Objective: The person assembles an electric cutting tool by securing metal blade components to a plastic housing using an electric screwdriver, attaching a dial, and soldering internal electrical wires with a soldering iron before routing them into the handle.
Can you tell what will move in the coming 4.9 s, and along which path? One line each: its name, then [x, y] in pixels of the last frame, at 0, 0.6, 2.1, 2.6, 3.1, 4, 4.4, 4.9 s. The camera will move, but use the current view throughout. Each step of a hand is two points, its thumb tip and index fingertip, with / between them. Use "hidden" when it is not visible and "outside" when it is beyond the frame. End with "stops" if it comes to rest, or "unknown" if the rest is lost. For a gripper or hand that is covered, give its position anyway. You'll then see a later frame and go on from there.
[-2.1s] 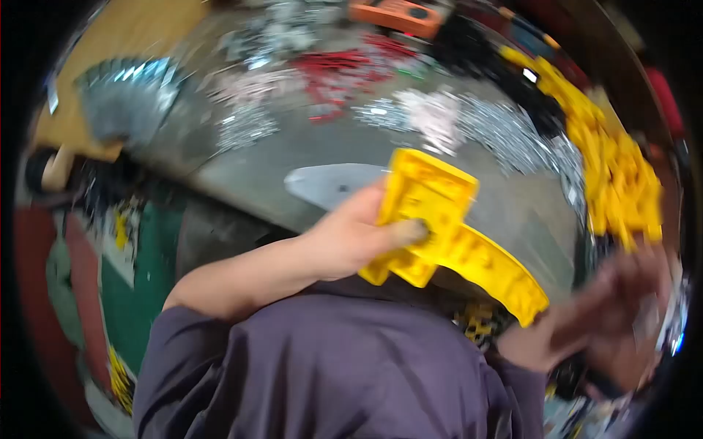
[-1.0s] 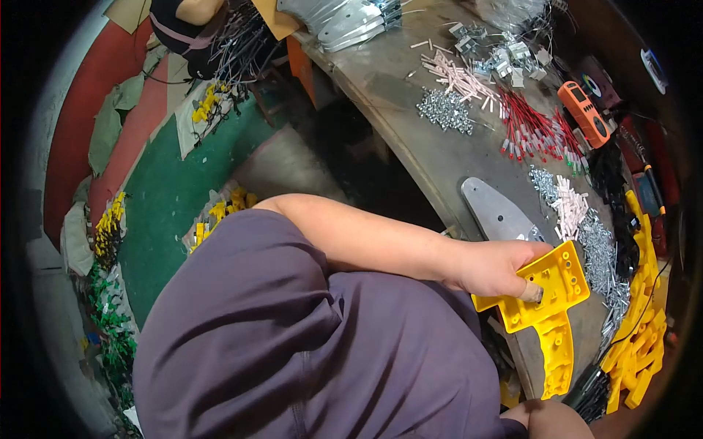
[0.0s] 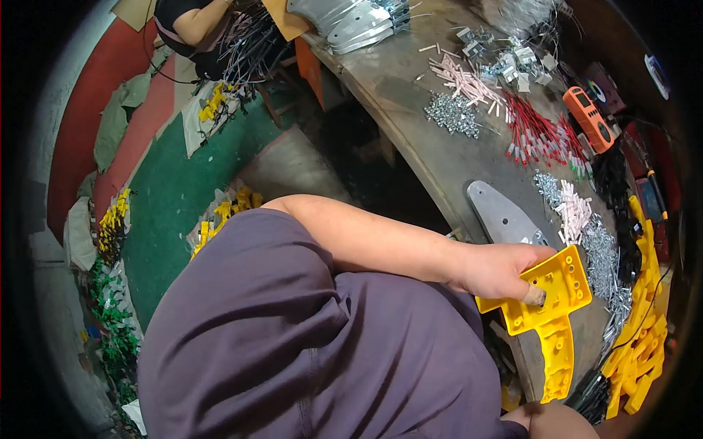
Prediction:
yellow plastic tool housing with handle: [549, 308] [534, 299] [566, 269] [581, 273] [597, 295] [555, 296] [545, 296] [542, 291]
tapered metal blade with perforated bracket: [505, 218] [505, 218] [505, 218] [505, 218] [505, 218] [505, 218] [505, 218] [526, 260]
long metal bolts: hidden [601, 308] [576, 308] [589, 227] [582, 249] [571, 277] [564, 274] hidden
left hand: [543, 306]/[562, 284] [548, 284]/[560, 272] [561, 259]/[565, 258] [566, 258]/[591, 241] [619, 230]/[639, 218] unknown
right hand: [643, 277]/[651, 264] [612, 322]/[636, 325] [562, 299]/[576, 295] [578, 357]/[588, 303] [586, 337]/[607, 323] [573, 349]/[595, 320] [568, 344]/[585, 312] [568, 330]/[584, 298]

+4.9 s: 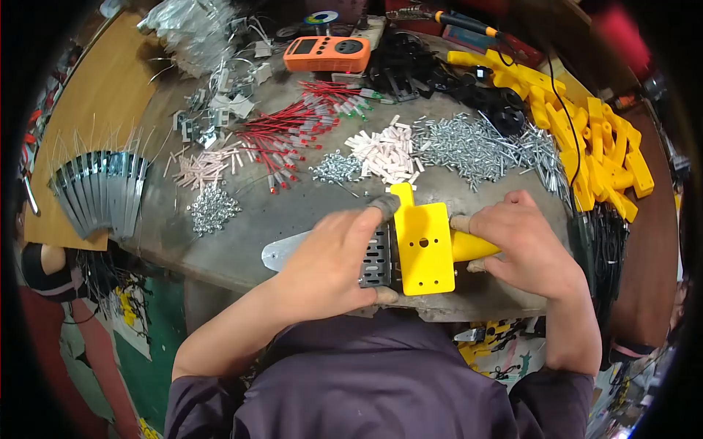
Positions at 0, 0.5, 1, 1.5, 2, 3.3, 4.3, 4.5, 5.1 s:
yellow plastic tool housing with handle: [431, 245] [432, 242] [428, 250] [419, 261] [418, 262] [405, 257] stops
tapered metal blade with perforated bracket: [368, 258] [295, 253] [293, 253] [355, 271] [348, 272] stops
dark green electric screwdriver: [581, 244] [581, 244] [581, 244] [583, 237] [571, 240] [522, 222] [524, 226] [524, 224] [519, 218]
left hand: [382, 291]/[383, 209] [382, 285]/[386, 211] [375, 286]/[382, 213] [382, 309]/[376, 230] [381, 308]/[375, 231] [250, 220]/[248, 194] [349, 246]/[358, 211] [348, 248]/[355, 218] [349, 246]/[349, 223]
right hand: [482, 265]/[463, 228] [486, 260]/[461, 221] [463, 269]/[455, 231] [578, 249]/[594, 235] [607, 250]/[589, 215] [562, 216]/[543, 202] [560, 214]/[543, 203] [562, 214]/[544, 203] [560, 211]/[541, 197]

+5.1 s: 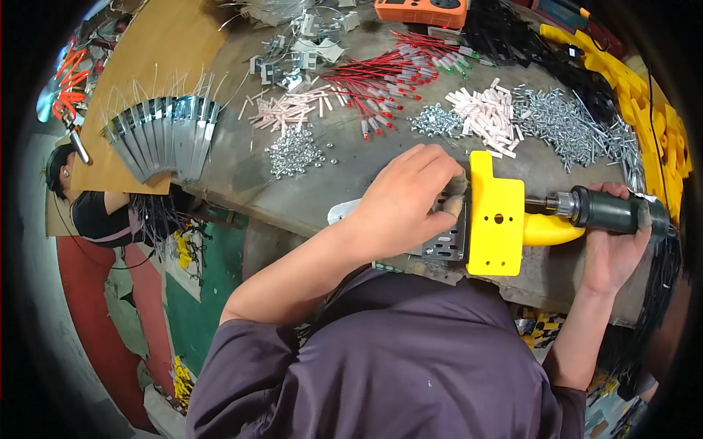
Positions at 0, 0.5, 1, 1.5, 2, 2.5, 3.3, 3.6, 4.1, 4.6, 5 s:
dark green electric screwdriver: [604, 211] [612, 257] [604, 264] [599, 263] [598, 263] stops
left hand: [447, 206]/[452, 180] [339, 170]/[332, 151] [433, 254]/[446, 231] [434, 251]/[453, 233] [430, 264]/[442, 245] [437, 256]/[437, 251] [434, 255]/[444, 253] [439, 259]/[440, 238] [438, 260]/[447, 251] [443, 258]/[446, 248] [436, 258]/[436, 240]
right hand: [644, 213]/[629, 195] [650, 268]/[636, 237] [643, 273]/[628, 249] [636, 265]/[620, 246] [632, 263]/[618, 243] stops

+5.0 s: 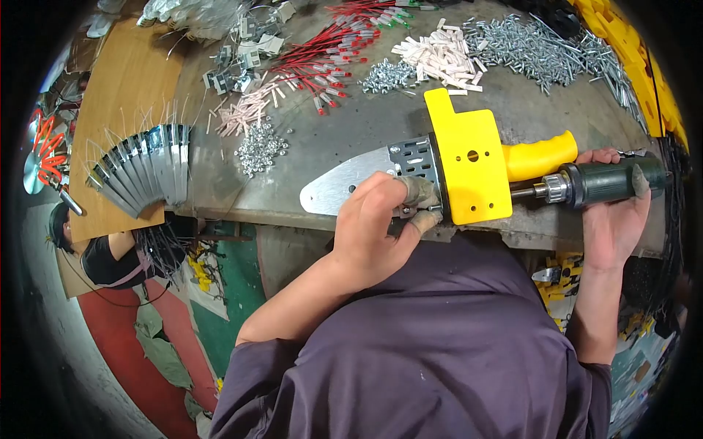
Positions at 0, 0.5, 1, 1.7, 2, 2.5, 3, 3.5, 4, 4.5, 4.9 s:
yellow plastic tool housing with handle: [479, 164] [479, 164] [479, 164] [479, 164] [479, 164] [478, 163] [451, 165] [453, 172] [428, 172] [415, 174] [409, 167]
tapered metal blade with perforated bracket: [358, 176] [358, 176] [358, 176] [358, 176] [358, 176] [394, 176] [364, 190] [363, 186] [357, 177] stops
dark green electric screwdriver: [602, 182] [601, 182] [601, 182] [602, 184] [607, 186] [621, 182] [647, 160] [631, 151] [587, 131] stops
green indicator light with wire leads: hidden hidden hidden hidden hidden hidden hidden hidden [465, 131] [436, 142] [437, 151]
left hand: [421, 216]/[413, 197] [414, 214]/[408, 200] [423, 209]/[412, 199] [425, 211]/[418, 206] [419, 216]/[418, 202] [420, 217]/[414, 182] [355, 169]/[324, 136] [379, 172]/[360, 137] [388, 215]/[370, 146] [387, 220]/[368, 147] [380, 220]/[366, 146]
right hand: [637, 174]/[615, 152] [637, 174]/[618, 157] [636, 174]/[617, 154] [638, 176]/[620, 159] [645, 180]/[627, 160] [666, 177]/[635, 155] [647, 174]/[654, 145] [426, 1]/outside [454, 145]/[437, 134] [440, 145]/[426, 132] [439, 144]/[434, 131]

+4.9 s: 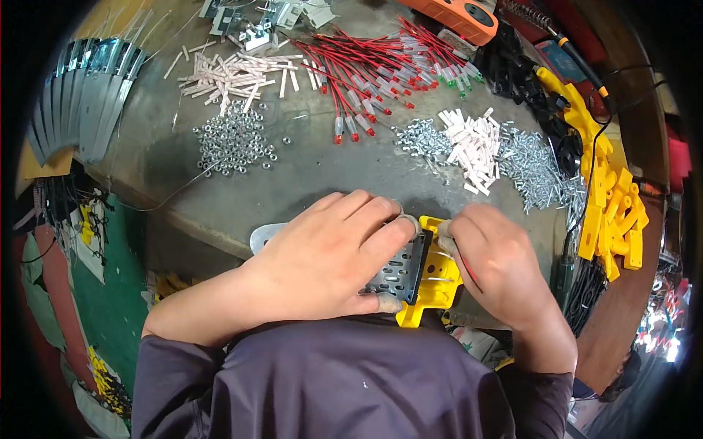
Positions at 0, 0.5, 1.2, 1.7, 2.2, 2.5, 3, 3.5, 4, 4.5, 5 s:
yellow plastic tool housing with handle: [437, 270] [441, 274] [442, 296] [448, 289] [439, 273] [444, 278] [445, 294] [440, 301] [440, 301] [455, 302] [454, 294]
tapered metal blade with perforated bracket: [393, 269] [391, 274] [356, 279] [393, 296] [392, 286] [395, 298] [367, 330] stops
green indicator light with wire leads: [464, 263] [454, 244] [469, 249] [487, 255] [487, 255] [487, 255] [487, 255] [487, 255] [485, 237] [483, 226] [482, 240]
red indicator light with wire leads: hidden hidden [408, 184] [478, 245] [469, 253] [476, 248] [472, 271] [473, 276] [467, 232] [477, 215] [481, 237]
left hand: [373, 295]/[405, 231] [374, 293]/[405, 231] [388, 158]/[393, 178] [427, 225]/[422, 194] [401, 235]/[418, 199] [405, 242]/[419, 197] [451, 285]/[467, 210] [461, 293]/[451, 215] [447, 276]/[459, 207] [439, 286]/[479, 277] [449, 273]/[489, 248]
right hand: [459, 249]/[462, 238] [462, 226]/[456, 207] [465, 219]/[448, 170] [480, 241]/[485, 227] [464, 246]/[465, 240] [464, 238]/[466, 227] [469, 254]/[467, 231] [448, 268]/[435, 244] [456, 252]/[444, 237] [475, 236]/[472, 227] [506, 244]/[514, 228]

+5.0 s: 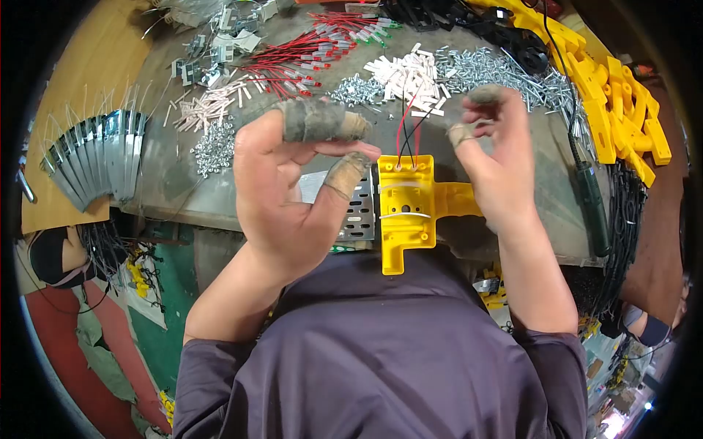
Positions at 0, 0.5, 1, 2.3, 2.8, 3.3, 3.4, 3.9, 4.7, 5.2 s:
green indicator light with wire leads: [402, 134] [402, 134] [400, 147] [399, 139] [406, 112] [399, 130] [399, 130] [402, 126] [401, 130] [400, 140]
red indicator light with wire leads: [416, 140] [415, 143] [410, 156] [405, 146] [405, 147] [405, 148] [404, 146] [404, 149] [405, 147] [406, 174]
left hand: [360, 167]/[327, 109] [377, 192]/[372, 151] [377, 187]/[356, 131] [377, 170]/[349, 132] [387, 188]/[400, 145] [394, 178]/[374, 149] [386, 172]/[369, 150] [395, 188]/[386, 154] [388, 190]/[378, 151] [370, 167]/[353, 143]
right hand: [448, 137]/[450, 119] [428, 142]/[432, 126] [415, 153]/[413, 142] [406, 187]/[404, 180] [453, 198]/[431, 175] [434, 183]/[435, 169] [436, 173]/[436, 157] [438, 196]/[429, 177] [439, 186]/[427, 171] [423, 155]/[421, 120]

